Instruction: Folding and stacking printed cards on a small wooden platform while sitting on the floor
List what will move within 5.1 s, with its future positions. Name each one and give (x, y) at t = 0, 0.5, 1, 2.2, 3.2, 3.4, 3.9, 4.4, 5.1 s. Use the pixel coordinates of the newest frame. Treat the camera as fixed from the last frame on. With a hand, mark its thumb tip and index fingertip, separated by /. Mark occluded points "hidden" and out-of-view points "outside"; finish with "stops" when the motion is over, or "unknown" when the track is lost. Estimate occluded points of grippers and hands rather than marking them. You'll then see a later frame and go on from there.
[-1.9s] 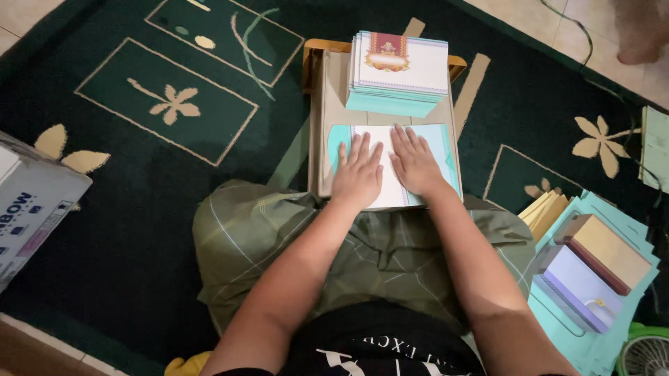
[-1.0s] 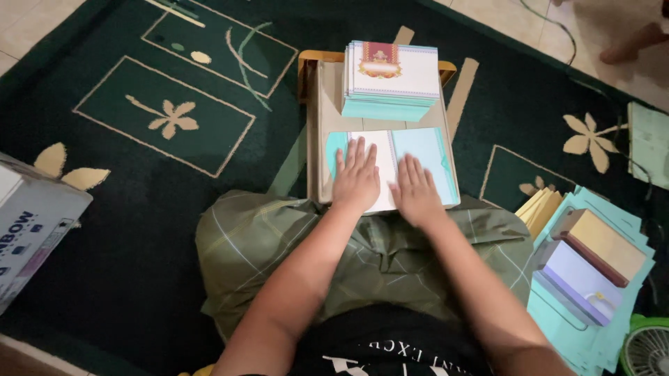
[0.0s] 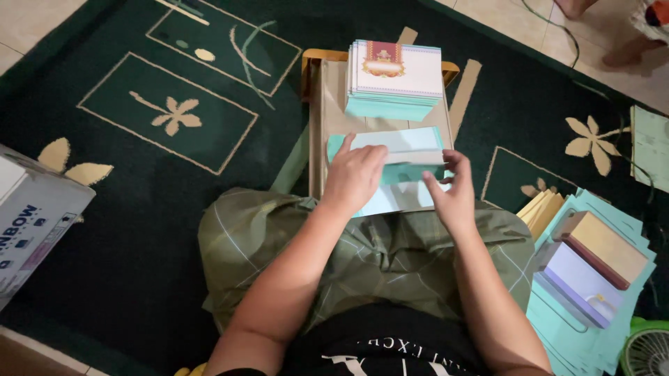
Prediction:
white and turquoise printed card: (395, 165) (372, 172) (365, 177) (363, 177) (360, 176) (357, 175) (358, 176) (361, 174) (409, 158)
left hand: (384, 158)/(387, 153) (359, 165)/(347, 130) (358, 170)/(366, 147) (371, 171)/(367, 144) (377, 171)/(380, 171) (376, 169)/(361, 143) (370, 167)/(360, 143) (381, 220)/(381, 178) (366, 148)/(369, 145)
right hand: (425, 175)/(446, 153) (400, 184)/(404, 165) (389, 190)/(382, 167) (384, 184)/(381, 158) (402, 191)/(385, 188) (386, 203)/(388, 174) (375, 169)/(369, 143) (411, 182)/(400, 169) (442, 156)/(443, 151)

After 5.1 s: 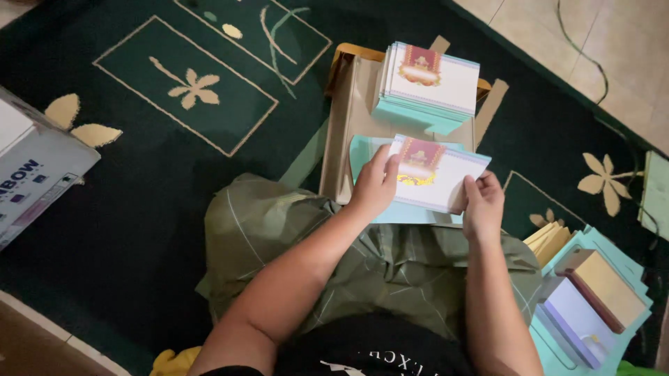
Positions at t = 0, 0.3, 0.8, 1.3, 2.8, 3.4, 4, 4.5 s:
white and turquoise printed card: (437, 175) (454, 97) (432, 81) stops
white and turquoise printed card: (402, 209) (402, 209) (412, 179) (408, 176) (381, 174) (381, 173) (380, 172) (393, 173)
left hand: (396, 159)/(399, 156) (400, 168)/(383, 131) (418, 229)/(428, 191) (421, 212)/(440, 202) (394, 173)/(393, 150) (393, 175)/(390, 149) (391, 201)/(414, 179) (399, 215)/(426, 175)
right hand: (467, 177)/(469, 173) (496, 99)/(500, 96) (484, 111)/(492, 102) (493, 205)/(485, 199) (395, 164)/(400, 141) (396, 162)/(401, 138) (528, 205)/(498, 173) (511, 205)/(484, 176)

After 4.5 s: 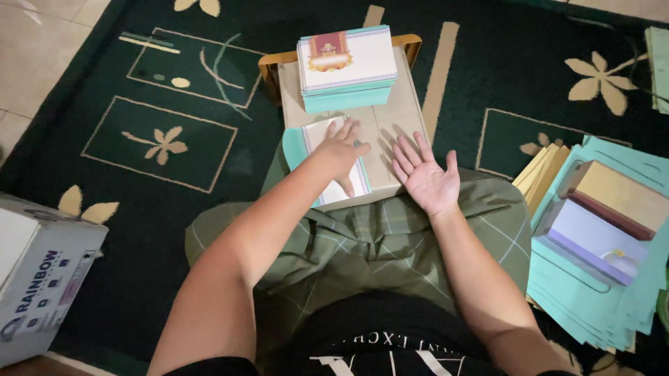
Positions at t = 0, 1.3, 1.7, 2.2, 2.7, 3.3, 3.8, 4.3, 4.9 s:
white and turquoise printed card: (328, 161) (339, 171) (335, 173) (337, 171) (325, 176) (333, 175) stops
left hand: (351, 197)/(368, 150) (333, 162)/(331, 144) (336, 164)/(333, 145) (335, 164)/(334, 143) (339, 161)/(338, 133) (345, 170)/(334, 142) (342, 168)/(331, 141) (336, 168)/(324, 142) (329, 167)/(333, 143)
right hand: (455, 151)/(416, 132) (370, 170)/(367, 154) (358, 173)/(347, 155) (373, 164)/(369, 142) (344, 190)/(345, 178) (354, 163)/(335, 142) (355, 164)/(338, 142) (368, 185)/(346, 161) (363, 187)/(361, 153)

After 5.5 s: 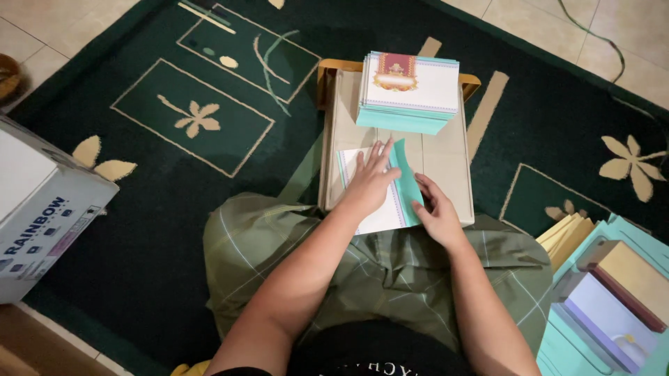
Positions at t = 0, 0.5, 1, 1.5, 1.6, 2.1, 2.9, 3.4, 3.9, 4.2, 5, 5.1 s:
white and turquoise printed card: (379, 188) (375, 188) (374, 187) (371, 188) (373, 188) (373, 191) (413, 134) (415, 83) hidden hidden hidden hidden
stack of folded printed cards: (408, 94) (408, 94) (408, 94) (408, 94) (408, 94) (408, 94) (408, 94) (408, 94) (409, 87) (417, 91) (424, 151) (425, 150)
left hand: (385, 180)/(397, 178) (384, 169)/(380, 151) (382, 167)/(377, 149) (381, 169)/(380, 147) (380, 168)/(380, 147) (385, 245)/(389, 185) (366, 143)/(355, 127) (388, 86)/(368, 60) (377, 87)/(363, 63) (382, 99)/(347, 74) (396, 154)/(368, 120) (395, 153)/(368, 121)
right hand: (414, 204)/(417, 173) (409, 195)/(395, 188) (393, 174)/(387, 155) (397, 197)/(382, 173) (392, 188)/(382, 163) (402, 214)/(395, 189) (450, 146)/(461, 131) (451, 91)/(470, 82) (437, 85)/(429, 89) (427, 107)/(436, 97) (433, 181)/(485, 139) (442, 180)/(512, 136)

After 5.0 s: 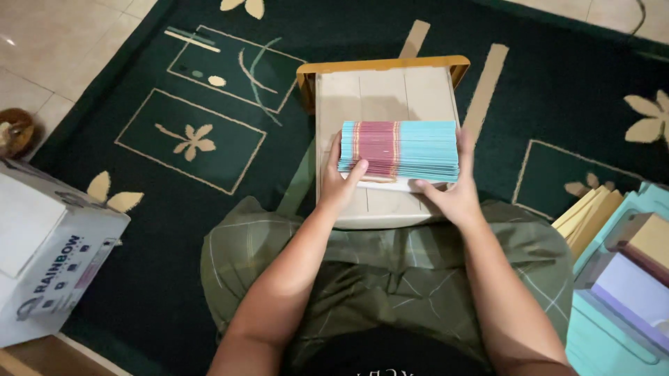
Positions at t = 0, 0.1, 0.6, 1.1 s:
left hand: (371, 160)/(342, 128) (370, 159)/(341, 129) (357, 155)/(339, 129) (374, 182)/(341, 131)
right hand: (415, 182)/(464, 131) (422, 182)/(485, 128) (416, 195)/(411, 146) (433, 178)/(475, 122)

